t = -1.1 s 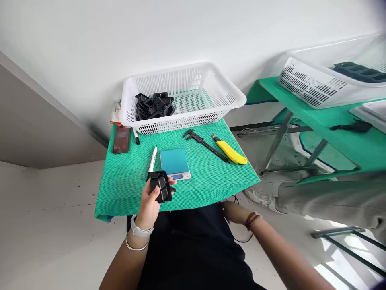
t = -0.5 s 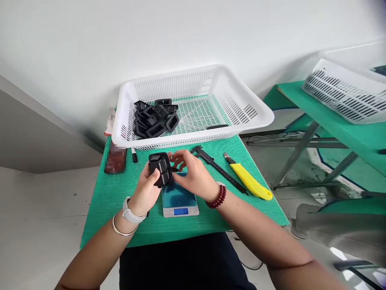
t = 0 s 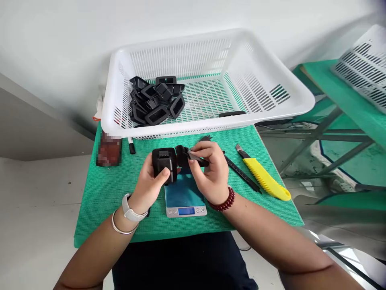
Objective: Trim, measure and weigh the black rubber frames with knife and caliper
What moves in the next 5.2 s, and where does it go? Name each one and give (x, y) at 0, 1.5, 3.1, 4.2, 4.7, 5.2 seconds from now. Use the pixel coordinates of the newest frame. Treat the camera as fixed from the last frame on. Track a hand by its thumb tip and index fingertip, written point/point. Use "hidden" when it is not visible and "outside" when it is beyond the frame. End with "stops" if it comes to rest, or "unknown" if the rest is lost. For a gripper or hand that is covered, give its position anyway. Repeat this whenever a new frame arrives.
black rubber frame: (164, 164) (165, 163) (162, 169) (160, 165) (160, 169) (143, 159)
small dark sandpaper piece: (189, 157) (181, 157) (173, 176) (194, 153) (172, 187) (171, 150)
left hand: (166, 167)/(167, 154) (171, 171)/(167, 152) (151, 163)/(162, 145) (169, 167)/(161, 148) (142, 154)/(163, 156) (122, 144)/(148, 144)
right hand: (192, 157)/(193, 159) (187, 165)/(178, 160) (178, 183)/(159, 180) (197, 156)/(192, 141) (175, 186)/(163, 186) (191, 165)/(182, 152)

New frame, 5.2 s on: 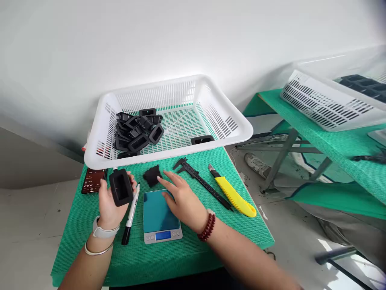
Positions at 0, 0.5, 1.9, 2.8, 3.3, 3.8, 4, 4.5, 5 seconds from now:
black rubber frame: (121, 187) (124, 187) (116, 185) (115, 178) (115, 182) (121, 186) (122, 187) (124, 187) (126, 188)
white marker with black end: (131, 213) (131, 213) (131, 213) (129, 214) (141, 229) (150, 215) (150, 215) (154, 213) (161, 217)
left hand: (101, 177)/(128, 172) (109, 176)/(128, 172) (103, 176)/(115, 177) (106, 175)/(111, 169) (110, 177)/(106, 172) (119, 180)/(121, 174) (121, 181)/(123, 175) (122, 182)/(125, 176) (134, 187)/(127, 179)
right hand: (165, 189)/(157, 177) (161, 189)/(160, 191) (192, 192)/(190, 190) (127, 217)/(130, 215) (138, 219)/(137, 222) (141, 203)/(140, 199) (142, 203)/(139, 200) (147, 199)/(144, 198) (151, 200)/(148, 198)

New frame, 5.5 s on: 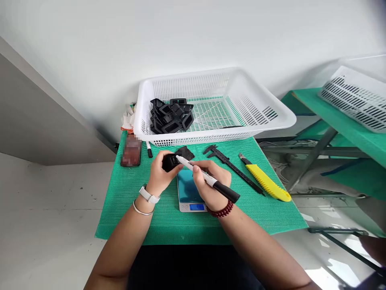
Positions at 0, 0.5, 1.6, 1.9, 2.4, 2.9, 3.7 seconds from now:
black rubber frame: (171, 163) (173, 160) (164, 154) (165, 155) (164, 154) (172, 161) (179, 165)
white marker with black end: (207, 178) (207, 175) (202, 187) (202, 187) (210, 186) (213, 186) (209, 180)
left hand: (184, 165)/(175, 155) (183, 164)/(172, 152) (162, 150)/(160, 145) (163, 150)/(161, 147) (163, 150)/(159, 144) (183, 164)/(174, 154) (188, 169)/(181, 158)
right hand: (195, 165)/(191, 167) (196, 165)/(195, 160) (191, 176)/(189, 178) (191, 176)/(189, 179) (200, 172)/(197, 176) (202, 175)/(198, 172) (199, 170)/(198, 166)

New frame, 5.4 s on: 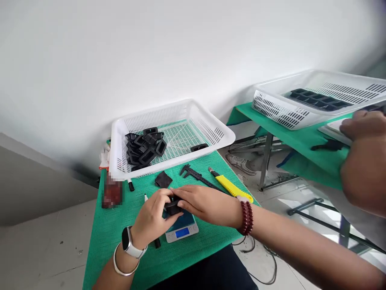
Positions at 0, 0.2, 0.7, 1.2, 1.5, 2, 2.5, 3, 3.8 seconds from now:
black rubber frame: (173, 206) (183, 171) (193, 132) (195, 144) stops
black rubber frame: hidden hidden hidden hidden hidden hidden (156, 143) (167, 165) (175, 207)
left hand: (179, 209)/(173, 204) (184, 179)/(180, 173) (185, 144)/(190, 127) (188, 158)/(191, 154) (186, 157)/(187, 154) (153, 147)/(151, 147) (159, 150)/(157, 148) (153, 172)/(150, 185) (153, 227)/(154, 240)
right hand: (176, 203)/(170, 196) (186, 174)/(176, 167) (195, 140)/(193, 132) (197, 148)/(194, 141) (202, 150)/(194, 142) (182, 144)/(179, 136) (162, 146)/(160, 141) (170, 161)/(166, 157) (195, 205)/(189, 195)

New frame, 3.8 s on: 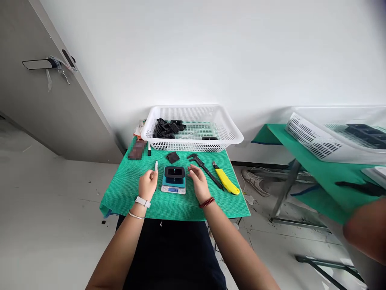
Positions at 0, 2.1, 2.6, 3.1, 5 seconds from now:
yellow utility knife: (226, 180) (226, 180) (226, 180) (226, 180) (183, 160)

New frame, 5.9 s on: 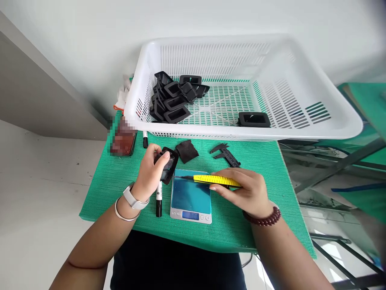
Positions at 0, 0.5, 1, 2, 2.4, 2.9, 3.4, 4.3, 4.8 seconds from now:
black rubber frame: (168, 164) (167, 166) (167, 166) (166, 164) (165, 162) (164, 162) (163, 161) (162, 159) (161, 160)
yellow utility knife: (214, 181) (213, 176) (219, 173) (222, 171) (217, 173) (214, 178) (210, 179) (209, 173) (208, 173)
left hand: (168, 151)/(161, 157) (169, 152)/(158, 157) (168, 151)/(158, 158) (167, 150)/(157, 156) (166, 147)/(156, 153) (167, 146)/(154, 154) stops
right hand: (210, 186)/(213, 177) (209, 183)/(212, 174) (212, 181)/(216, 174) (216, 175)/(222, 170) (210, 181)/(214, 172) (212, 179)/(212, 172) (211, 182)/(210, 174) (208, 180)/(203, 165) (206, 178)/(202, 163)

